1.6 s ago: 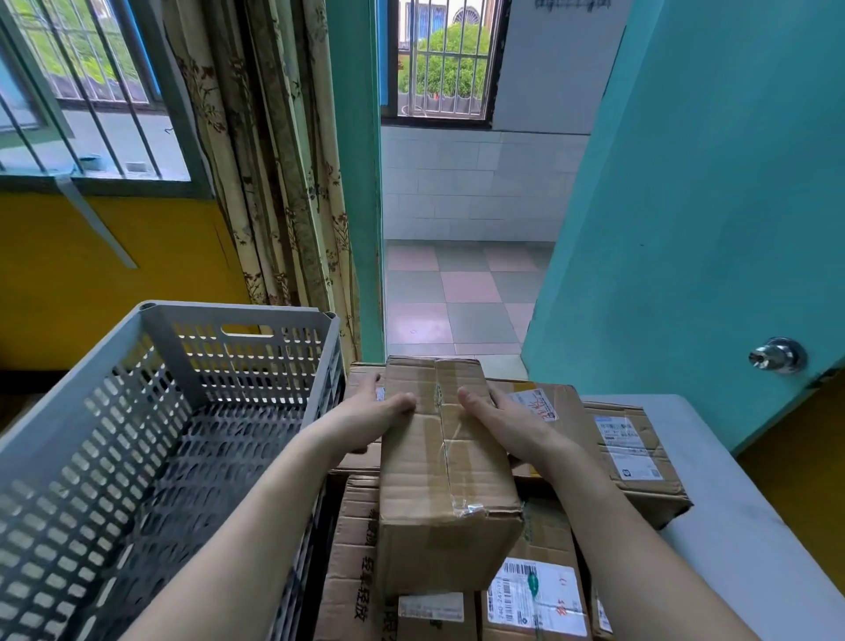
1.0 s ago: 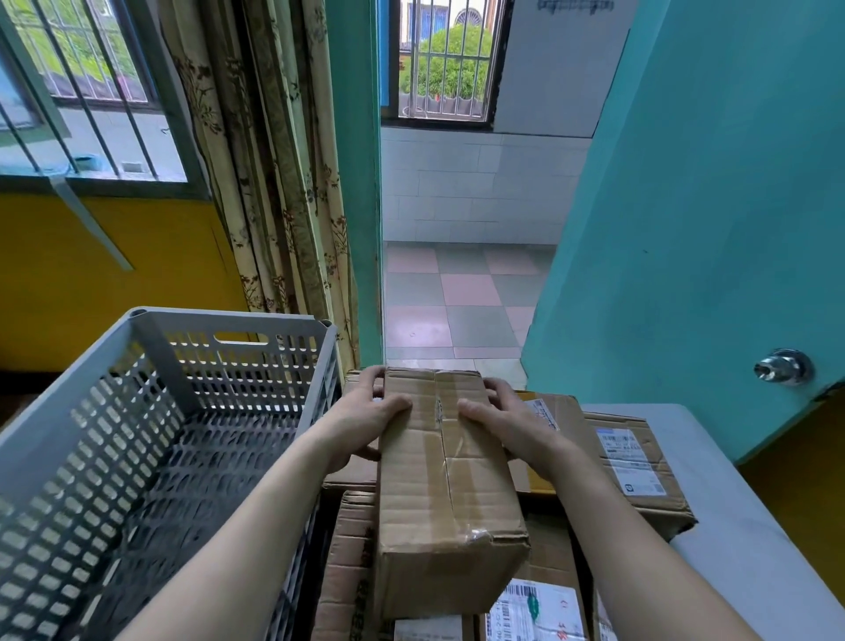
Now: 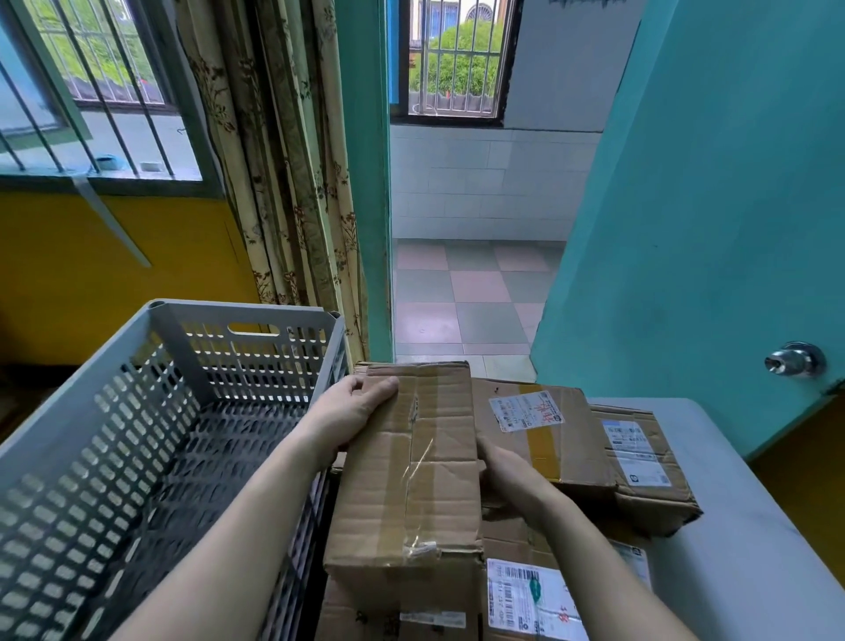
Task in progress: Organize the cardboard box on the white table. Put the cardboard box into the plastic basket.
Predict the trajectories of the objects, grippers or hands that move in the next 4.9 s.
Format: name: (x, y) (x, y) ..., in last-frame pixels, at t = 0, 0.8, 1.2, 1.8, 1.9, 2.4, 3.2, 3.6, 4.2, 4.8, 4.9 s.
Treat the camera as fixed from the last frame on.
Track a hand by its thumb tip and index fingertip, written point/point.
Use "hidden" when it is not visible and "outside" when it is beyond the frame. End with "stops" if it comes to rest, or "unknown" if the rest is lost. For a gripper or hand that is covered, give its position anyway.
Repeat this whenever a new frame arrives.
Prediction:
medium taped cardboard box with white and blue label: (408, 478) (446, 475) (449, 424) (279, 331) (240, 331) (189, 378) (215, 426) (217, 422) (216, 425) (209, 425) (209, 425)
left hand: (399, 374)/(385, 388) (417, 408)/(407, 393) (396, 392)/(385, 384) (184, 301)/(197, 273) (138, 299)/(152, 274) (128, 362)/(131, 338) (176, 440)/(160, 398) (182, 443)/(164, 408) (183, 437)/(168, 413) (194, 376)/(185, 364) (213, 370)/(203, 359)
right hand: (472, 420)/(457, 460) (496, 439)/(501, 411) (510, 397)/(516, 387) (325, 308)/(330, 280) (277, 309)/(286, 283) (184, 387)/(218, 354) (191, 450)/(245, 410) (201, 448)/(244, 414) (208, 440)/(256, 407) (219, 378)/(265, 354) (238, 378)/(282, 355)

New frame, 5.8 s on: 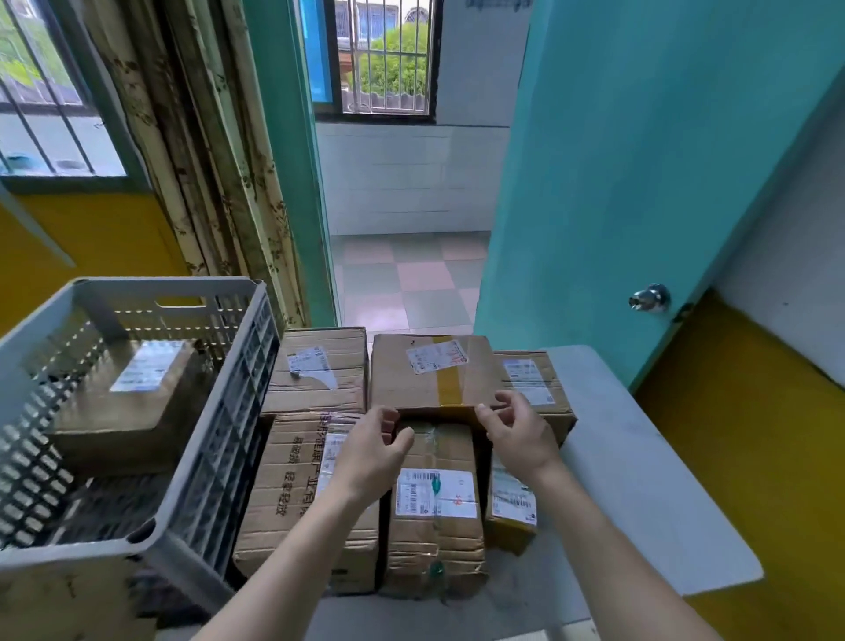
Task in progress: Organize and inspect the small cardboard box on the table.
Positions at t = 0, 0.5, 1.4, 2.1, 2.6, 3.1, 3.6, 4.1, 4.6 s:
small narrow cardboard box with yellow tape: (511, 500) (511, 500) (518, 483) (495, 419) (363, 438) (326, 441) (327, 441) (332, 440) (331, 423)
left hand: (410, 424)/(400, 413) (485, 456)/(474, 447) (514, 488)/(507, 485) (474, 415)/(471, 420) (340, 434)/(333, 436) (306, 437)/(304, 448) (308, 436)/(305, 443) (313, 440)/(311, 438) (310, 452)/(308, 415)
right hand: (481, 401)/(493, 393) (535, 451)/(554, 445) (534, 489)/(530, 488) (510, 431)/(515, 422) (379, 443)/(390, 430) (340, 445)/(356, 422) (323, 460)/(351, 427) (341, 444)/(357, 433) (330, 444)/(358, 420)

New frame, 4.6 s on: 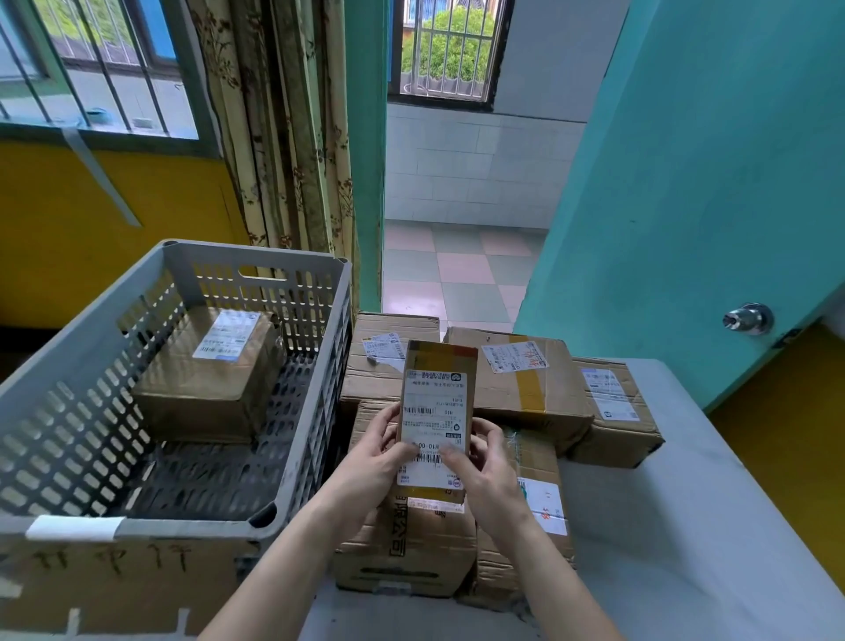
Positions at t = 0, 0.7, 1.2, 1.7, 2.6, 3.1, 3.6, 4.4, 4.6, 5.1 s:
small narrow cardboard box with yellow tape: (436, 420) (426, 431) (431, 427) (437, 454) (441, 464) (443, 459) (439, 437) (480, 387) (475, 387) (447, 391)
left hand: (413, 448)/(409, 408) (392, 466)/(405, 401) (430, 411)/(412, 393) (434, 396)/(420, 397) (424, 390)/(416, 394) (446, 387)/(419, 369) (428, 382)/(425, 375) (484, 395)/(467, 369) (480, 397)/(463, 375) (447, 408)/(423, 379)
right hand: (436, 443)/(459, 419) (428, 459)/(457, 425) (434, 451)/(459, 420) (450, 424)/(450, 419) (474, 409)/(459, 419) (472, 388)/(470, 404) (454, 406)/(457, 409) (493, 390)/(487, 375) (489, 410)/(483, 385) (453, 426)/(462, 394)

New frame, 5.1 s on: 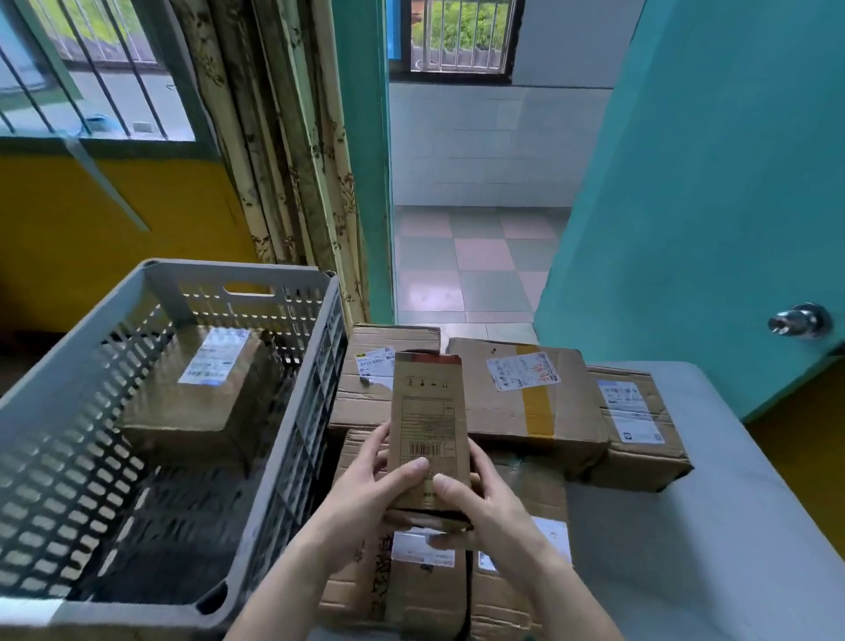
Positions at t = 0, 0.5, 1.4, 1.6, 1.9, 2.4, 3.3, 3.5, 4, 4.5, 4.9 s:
small narrow cardboard box with yellow tape: (429, 434) (419, 433) (434, 437) (441, 448) (440, 454) (446, 484) (436, 474) (442, 481) (436, 478) (435, 437) (426, 410)
left hand: (426, 459)/(405, 417) (409, 456)/(392, 422) (426, 437)/(401, 407) (429, 451)/(408, 416) (434, 417)/(408, 398) (440, 401)/(417, 394) (432, 399)/(418, 401) (436, 406)/(427, 408) (427, 381)/(439, 417) (433, 395)/(430, 392) (425, 409)/(419, 397)
right hand: (432, 480)/(450, 432) (419, 481)/(462, 437) (445, 453)/(446, 441) (457, 442)/(454, 429) (458, 435)/(460, 424) (472, 420)/(469, 415) (459, 421)/(462, 424) (479, 398)/(467, 417) (463, 415)/(464, 420) (450, 432)/(455, 418) (439, 443)/(449, 419)

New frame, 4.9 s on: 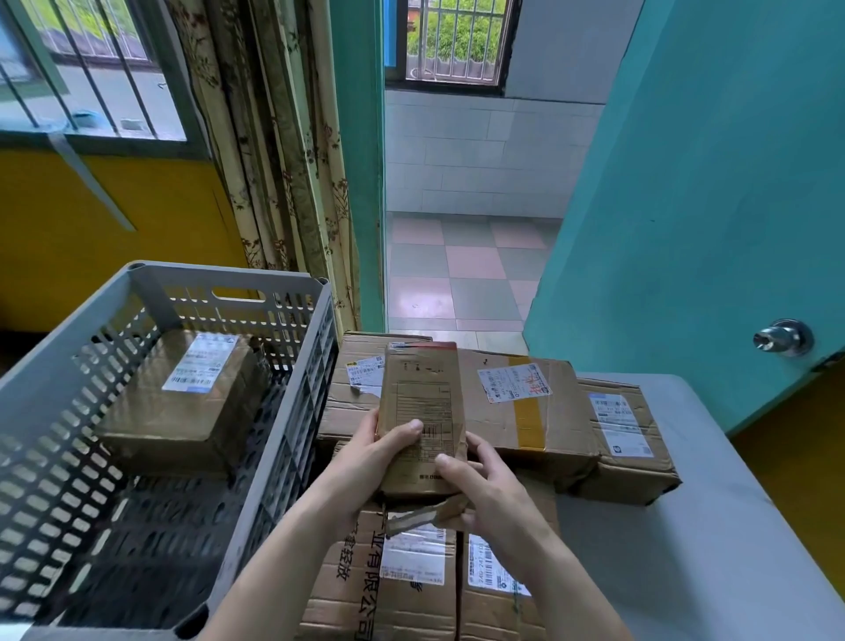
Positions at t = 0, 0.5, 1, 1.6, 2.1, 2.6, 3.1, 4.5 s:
small narrow cardboard box with yellow tape: (421, 423) (418, 417) (434, 409) (425, 409) (415, 415) (422, 418) (427, 419) (441, 410)
left hand: (422, 422)/(414, 409) (414, 410)/(402, 401) (434, 411)/(401, 383) (429, 403)/(397, 389) (419, 399)/(386, 408) (424, 404)/(394, 422) (423, 401)/(412, 428) (432, 398)/(415, 370)
right hand: (435, 457)/(444, 431) (445, 447)/(452, 425) (455, 458)/(452, 426) (459, 448)/(451, 426) (423, 481)/(490, 403) (421, 465)/(493, 398) (412, 477)/(500, 387) (462, 439)/(470, 389)

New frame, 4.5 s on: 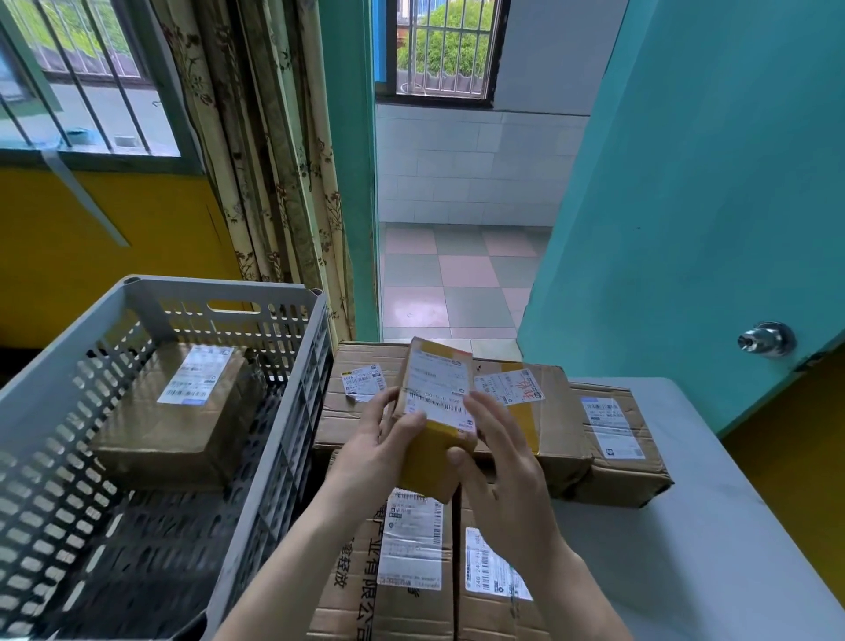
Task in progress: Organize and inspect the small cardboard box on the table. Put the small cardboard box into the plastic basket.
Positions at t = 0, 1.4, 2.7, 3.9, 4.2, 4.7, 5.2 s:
small narrow cardboard box with yellow tape: (434, 415) (415, 419) (414, 383) (419, 401) (428, 409) (416, 412) (325, 370)
left hand: (425, 403)/(408, 377) (411, 399)/(400, 406) (397, 392)/(400, 382) (398, 379)/(404, 401) (408, 396)/(410, 396) (404, 403)/(380, 373) (294, 360)/(299, 359)
right hand: (455, 443)/(462, 394) (422, 408)/(428, 376) (449, 406)/(444, 381) (421, 463)/(441, 376) (445, 429)/(457, 370) (442, 378)/(437, 356) (330, 373)/(349, 342)

